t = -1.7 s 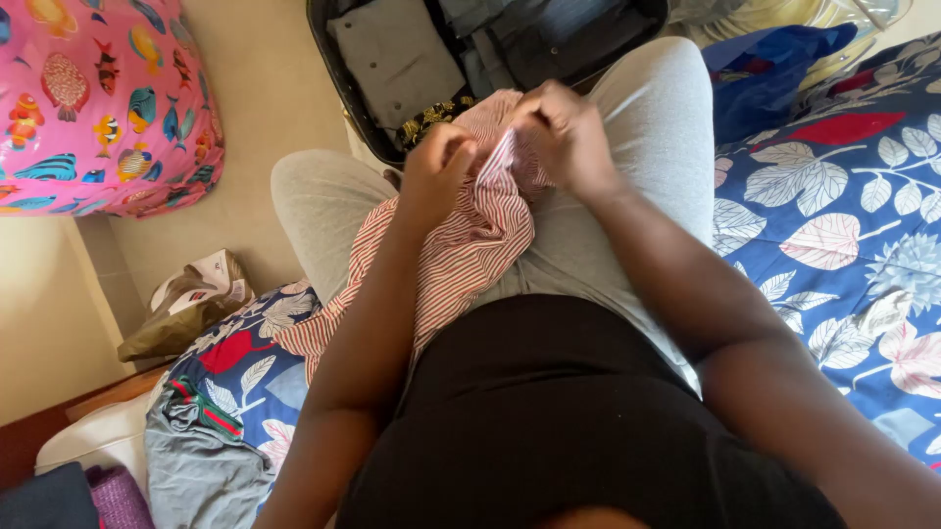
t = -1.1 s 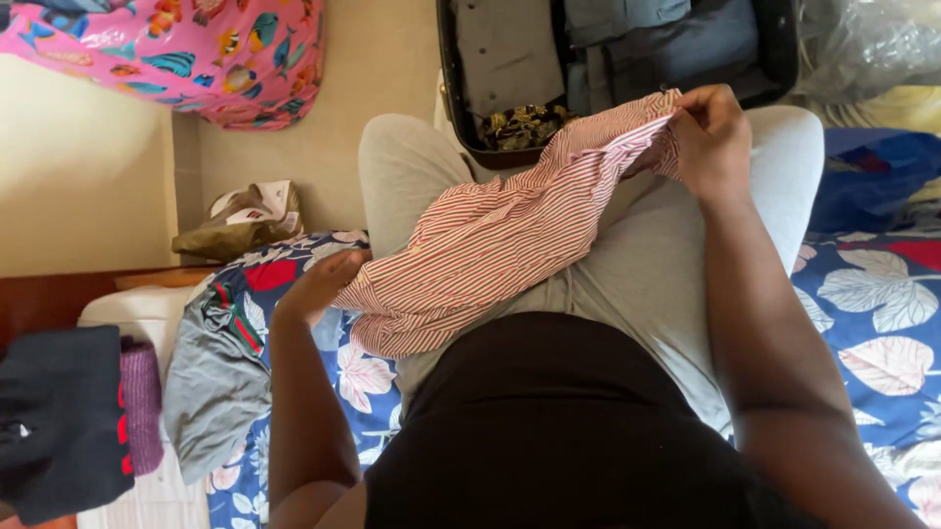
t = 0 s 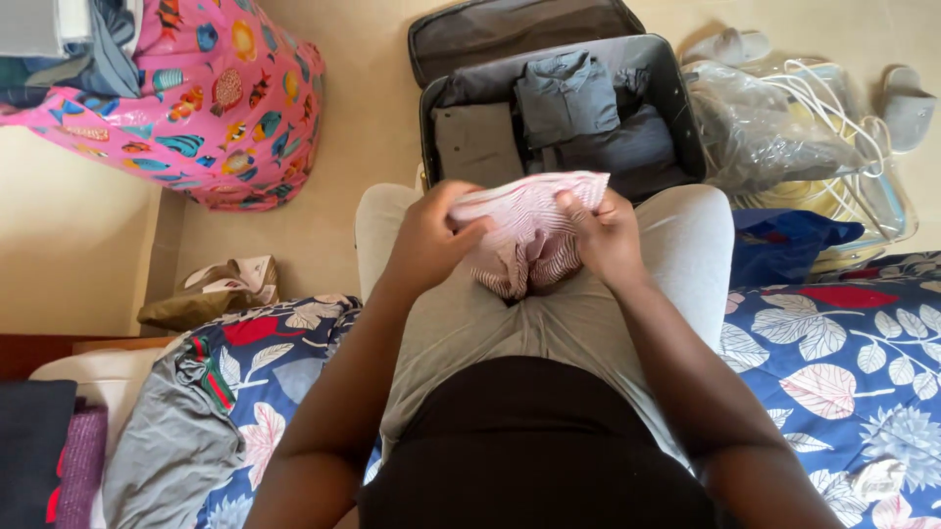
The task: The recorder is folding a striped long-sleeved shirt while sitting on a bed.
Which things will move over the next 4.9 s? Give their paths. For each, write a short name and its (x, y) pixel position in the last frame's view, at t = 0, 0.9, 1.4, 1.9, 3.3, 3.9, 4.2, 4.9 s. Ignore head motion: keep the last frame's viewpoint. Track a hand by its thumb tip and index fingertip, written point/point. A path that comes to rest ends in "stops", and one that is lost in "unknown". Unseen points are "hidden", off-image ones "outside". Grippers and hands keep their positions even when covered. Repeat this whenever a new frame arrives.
red and white striped shirt: (526, 228) (511, 225) (514, 233) (501, 253) (536, 247) (541, 246) (545, 244) (529, 240)
left hand: (497, 229)/(486, 199) (503, 229)/(509, 228) (476, 226)/(491, 206) (494, 221)/(490, 242) (478, 234)/(497, 231) (489, 238)/(502, 237) (500, 227)/(513, 235) (514, 225)/(490, 226)
right hand: (554, 206)/(545, 202) (536, 252)/(527, 248) (579, 230)/(577, 218) (514, 221)/(515, 188) (584, 186)/(562, 208) (585, 175)/(561, 195) (587, 175)/(552, 198) (553, 218)/(559, 198)

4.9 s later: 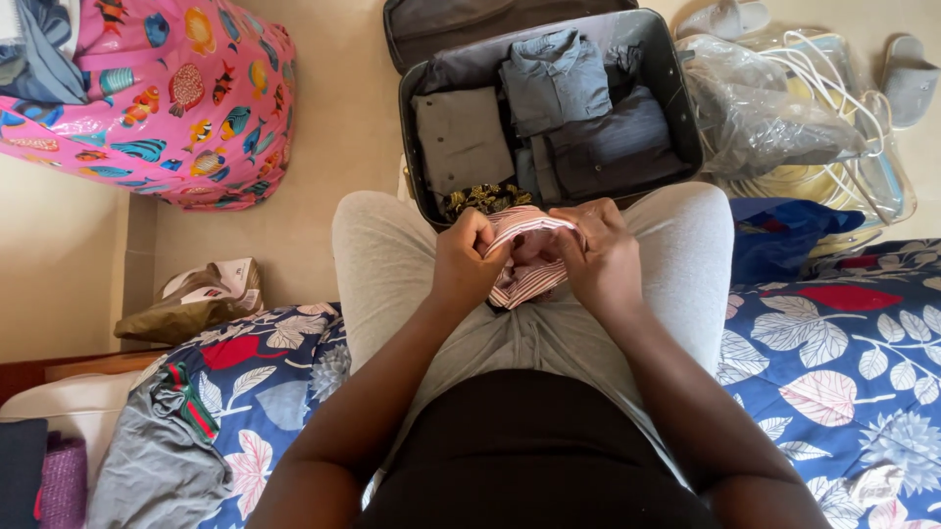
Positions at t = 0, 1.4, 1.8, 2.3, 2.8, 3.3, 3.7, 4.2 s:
red and white striped shirt: (526, 256) (542, 255) (543, 264) (536, 244) (524, 238) (523, 230) (495, 239) (513, 234)
left hand: (509, 238)/(483, 241) (522, 247)/(520, 248) (537, 254)/(527, 235) (495, 227)/(492, 225) (471, 210)/(468, 192) (490, 216)/(473, 191) (462, 200)/(454, 190) (461, 207)/(471, 199)
right hand: (552, 233)/(557, 211) (571, 230)/(579, 231) (574, 235)/(578, 238) (588, 224)/(593, 221) (587, 224)/(589, 217) (497, 268)/(502, 252) (511, 278)/(509, 265) (532, 268)/(540, 245)

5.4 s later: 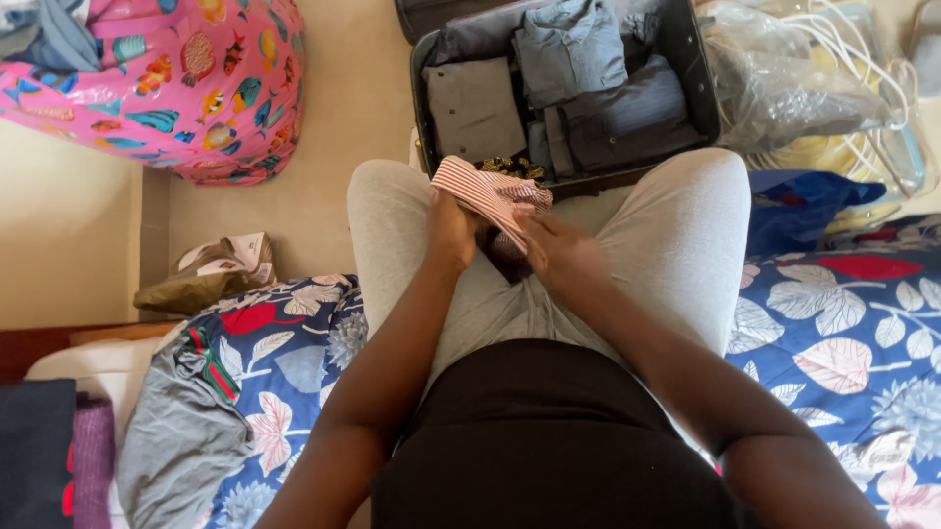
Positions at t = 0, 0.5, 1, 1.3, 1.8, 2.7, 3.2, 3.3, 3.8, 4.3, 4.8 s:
red and white striped shirt: (493, 198) (511, 220) (524, 211) (549, 199) (649, 157) (638, 54) (630, 32) (635, 48) (632, 63) (635, 77) (658, 82)
left hand: (444, 176)/(469, 173) (479, 169)/(508, 171) (486, 181)/(506, 173) (483, 175)/(499, 170) (556, 250)/(560, 198) outside outside outside outside outside outside
right hand: (530, 242)/(518, 211) (536, 230)/(544, 211) (561, 196)/(556, 189) (601, 148)/(602, 141) (733, 24)/(742, 10) outside outside outside outside outside outside

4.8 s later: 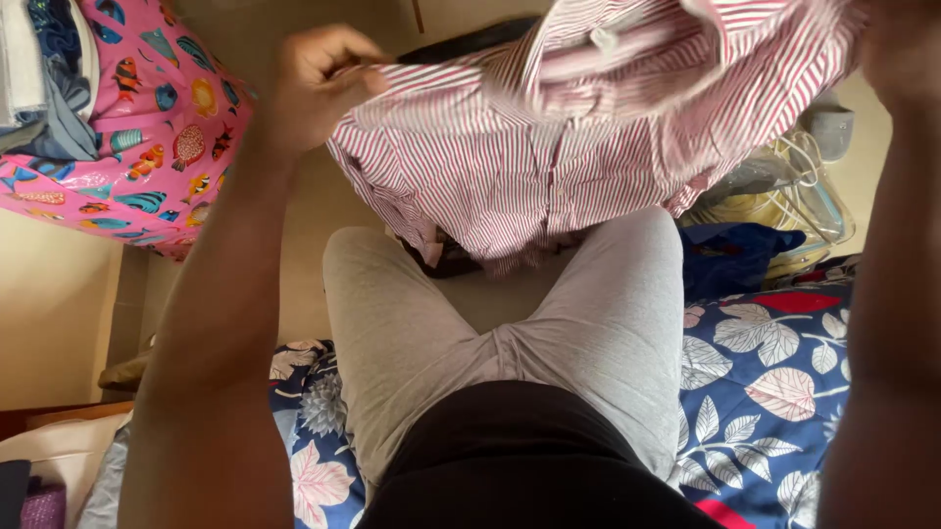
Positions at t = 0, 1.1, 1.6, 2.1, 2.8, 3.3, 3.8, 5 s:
red and white striped shirt: (573, 147) (569, 168) hidden hidden (477, 296) (466, 302) (452, 316) (502, 322)
left hand: (385, 77)/(366, 76) (368, 60)/(349, 90) unknown

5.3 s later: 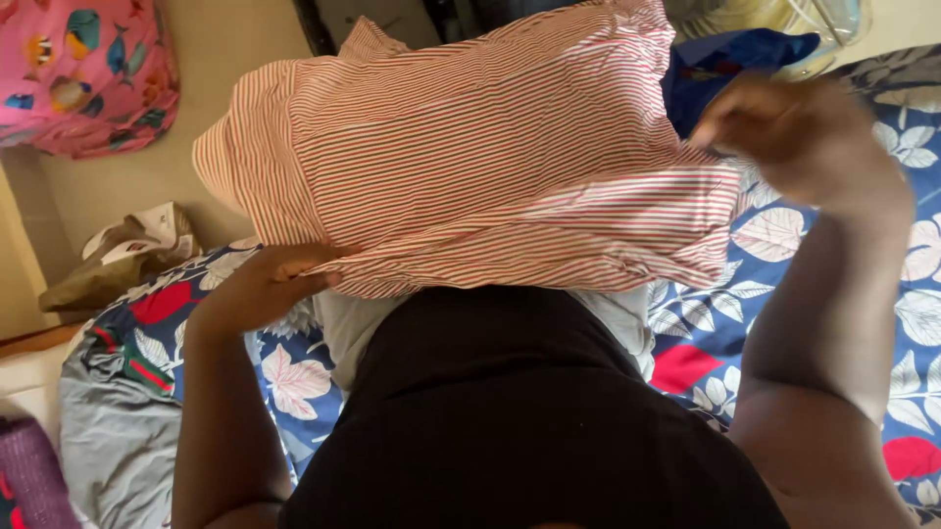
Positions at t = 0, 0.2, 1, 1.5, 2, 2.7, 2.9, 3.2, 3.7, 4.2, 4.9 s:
red and white striped shirt: (463, 169) (449, 156) (449, 150) (439, 152) (455, 136) (413, 147) (407, 144) (402, 144) (416, 132) stops
left hand: (335, 280)/(349, 258) (327, 269)/(339, 252) (314, 255)/(330, 245) (303, 278)/(321, 245) (399, 209)/(389, 161) (498, 126)/(477, 53) (528, 85)/(520, 89) (496, 71)/(493, 86) (518, 95)/(500, 108) (527, 112)/(496, 116) (510, 97)/(489, 97)
right hand: (696, 133)/(701, 131) (692, 78)/(696, 63) (724, 27)/(750, 40) (676, 35)/(665, 42) (698, 55)/(709, 44) (667, 81)/(682, 55) (601, 100)/(612, 77) (623, 79)/(625, 60) (572, 116)/(583, 97) (560, 117)/(564, 85) (592, 93)/(606, 85)

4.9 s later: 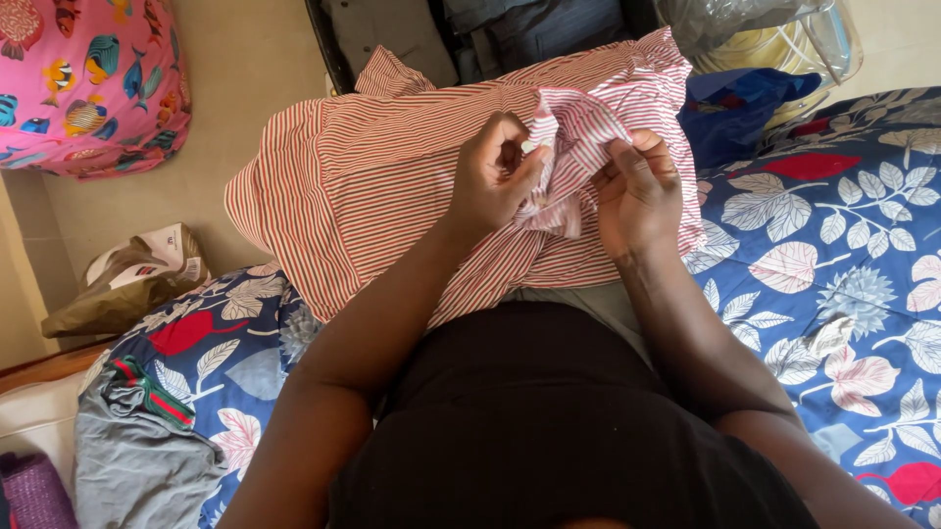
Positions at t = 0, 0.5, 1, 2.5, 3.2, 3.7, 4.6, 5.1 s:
left hand: (544, 150)/(524, 149) (566, 178)/(545, 174) (569, 182)/(544, 177) (560, 177)/(553, 166) (559, 185)/(556, 169) (558, 178)/(555, 163) (555, 185)/(553, 168) (560, 187)/(559, 172)
right hand: (617, 146)/(630, 139) (609, 147)/(616, 127) (605, 157)/(614, 146) (576, 170)/(585, 156) (575, 178)/(580, 160) (574, 174)/(574, 164) (575, 176)/(573, 168) (578, 173)/(575, 171)

